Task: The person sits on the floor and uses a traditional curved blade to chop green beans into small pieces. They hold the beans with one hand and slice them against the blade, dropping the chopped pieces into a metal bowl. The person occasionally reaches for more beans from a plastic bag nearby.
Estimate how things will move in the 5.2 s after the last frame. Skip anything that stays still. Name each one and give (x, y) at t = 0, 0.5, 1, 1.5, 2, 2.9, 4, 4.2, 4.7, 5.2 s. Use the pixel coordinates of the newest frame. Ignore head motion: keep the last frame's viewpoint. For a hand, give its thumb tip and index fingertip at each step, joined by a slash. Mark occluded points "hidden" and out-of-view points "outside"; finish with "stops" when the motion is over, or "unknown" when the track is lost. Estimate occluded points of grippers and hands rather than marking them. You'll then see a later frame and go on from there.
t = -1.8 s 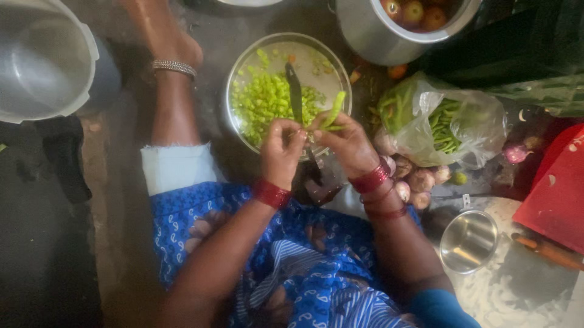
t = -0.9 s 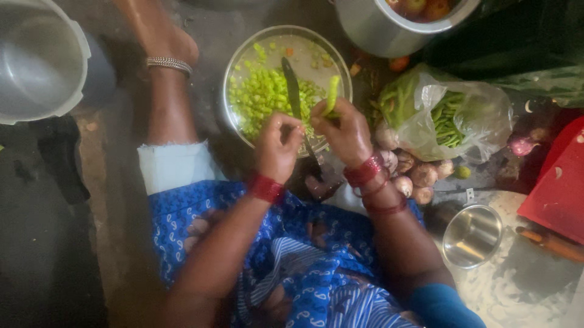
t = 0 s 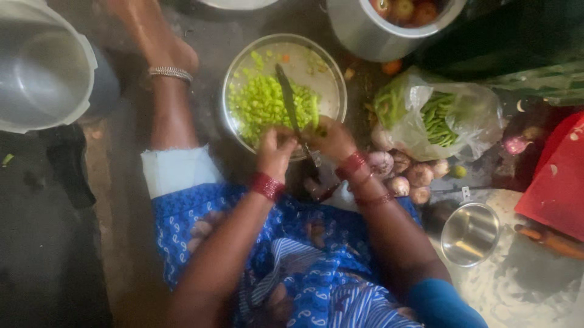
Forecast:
small bunch of green beans: (315, 117) (323, 102) (319, 118) (326, 112) (323, 122) (320, 125) (322, 123) (317, 119) (314, 122) (310, 122)
right hand: (304, 135)/(307, 131) (309, 124)/(307, 115) (309, 134)/(310, 126) (309, 127)/(311, 118) (305, 138)/(304, 128) (310, 130)/(308, 125) (310, 128)/(312, 119) (309, 127)/(310, 115) (311, 131)/(313, 121) (309, 125)/(309, 119)

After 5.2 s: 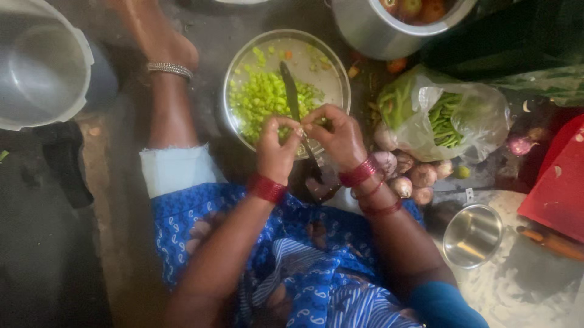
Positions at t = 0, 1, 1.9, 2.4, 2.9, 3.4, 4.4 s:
small bunch of green beans: (310, 125) hidden (305, 131) (299, 141) hidden hidden hidden
left hand: (298, 131)/(292, 127) (293, 139)/(286, 130) (301, 140)/(295, 134) (290, 143)/(287, 139) (297, 140)/(291, 132) (291, 148)/(288, 142) (279, 126)/(275, 106)
right hand: (309, 128)/(309, 122) (306, 142)/(305, 137) (310, 132)/(304, 124) (306, 136)/(303, 131) (309, 137)/(307, 134) (298, 142)/(300, 137) (432, 145)/(426, 132)

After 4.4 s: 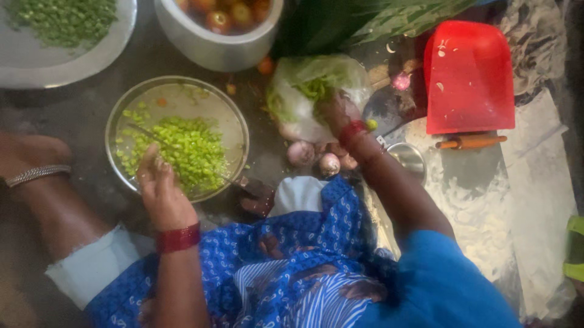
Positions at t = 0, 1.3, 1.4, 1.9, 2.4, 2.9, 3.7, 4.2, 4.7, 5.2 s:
small bunch of green beans: hidden (197, 164) (198, 167) (200, 155) (214, 152) (213, 147) (218, 138) (212, 138) (218, 135) (207, 138)
left hand: (165, 166)/(151, 149) (197, 175)/(178, 164) (195, 177)/(171, 160) (183, 167)/(180, 163) (200, 174)/(191, 162) (194, 173)/(186, 165) (196, 170)/(191, 169) (202, 167)/(192, 164) (202, 164)/(195, 162) (192, 170)/(189, 165)
right hand: (333, 107)/(323, 97) (216, 161)/(206, 154) (218, 161)/(210, 156) (207, 159)/(191, 119) (202, 162)/(199, 158) (202, 163)/(196, 154) (206, 157)/(206, 153) (199, 160)/(195, 152) (202, 157)/(201, 151) (197, 164)/(192, 148)

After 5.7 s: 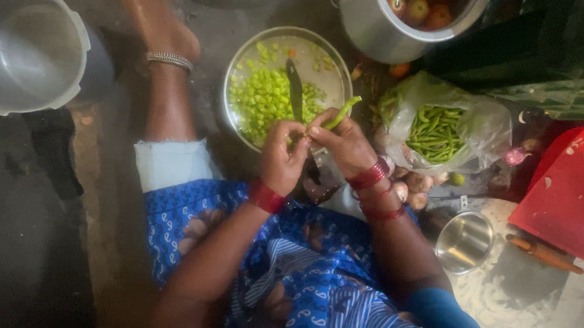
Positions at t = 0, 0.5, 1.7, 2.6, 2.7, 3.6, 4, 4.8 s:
small bunch of green beans: (338, 118) (337, 116) (325, 125) (327, 112) (328, 114) (323, 115) (321, 126) (314, 122)
left hand: (307, 139)/(301, 129) (313, 140)/(306, 130) (296, 136)/(294, 133) (300, 132)/(297, 129) (301, 132)/(297, 127) (293, 133)/(293, 129) (302, 133)/(296, 126) (295, 130)/(288, 125)
right hand: (313, 130)/(313, 126) (315, 130)/(317, 121) (299, 147)/(296, 136) (311, 131)/(312, 127) (311, 130)/(315, 124) (311, 131)/(309, 122) (308, 138)/(306, 125) (310, 127)/(311, 118)

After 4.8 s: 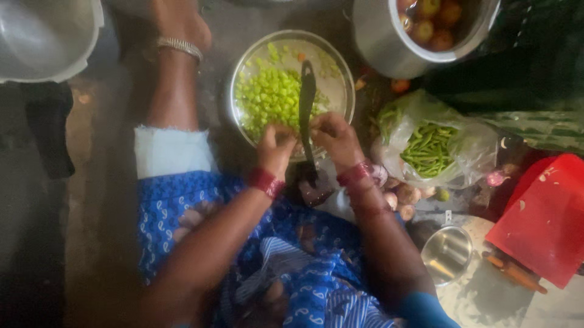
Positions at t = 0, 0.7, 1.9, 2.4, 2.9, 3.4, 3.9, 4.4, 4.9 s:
left hand: (297, 132)/(290, 127) (309, 136)/(299, 124) (309, 131)/(303, 126) (308, 135)/(303, 126) (299, 141)/(295, 136) (313, 140)/(304, 130) (294, 141)/(288, 134) (295, 119)/(302, 102) (298, 122)/(296, 109)
right hand: (312, 131)/(314, 122) (316, 131)/(319, 118) (315, 129)/(314, 125) (319, 132)/(319, 127) (311, 139)/(314, 135) (319, 137)/(319, 131) (301, 140)/(303, 136) (452, 153)/(452, 149) (438, 179)/(429, 156)

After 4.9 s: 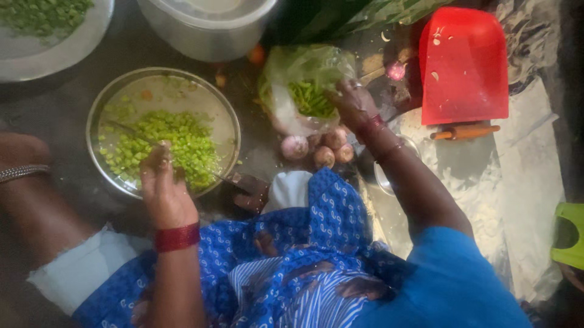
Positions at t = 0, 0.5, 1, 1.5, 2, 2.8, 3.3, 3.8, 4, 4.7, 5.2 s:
small bunch of green beans: hidden hidden hidden (244, 130) (195, 135) (195, 123) (200, 122) (203, 130) (200, 131) (208, 139) (198, 140)
left hand: (164, 161)/(155, 150) (163, 160)/(153, 148) (164, 156)/(154, 150) (180, 167)/(179, 149) (188, 168)/(181, 156) (177, 164)/(168, 159) (179, 165)/(174, 164) (187, 165)/(176, 162) (187, 166)/(176, 162) (189, 165)/(185, 160) (188, 164)/(180, 160)
right hand: (345, 109)/(324, 93) (324, 91)/(323, 80) (341, 85)/(340, 84) (262, 110)/(255, 99) (199, 125)/(195, 115) (187, 141)/(186, 127) (188, 144)/(186, 135) (190, 152)/(185, 140) (185, 153)/(182, 145) (195, 158)/(192, 152) (191, 160)/(180, 145)

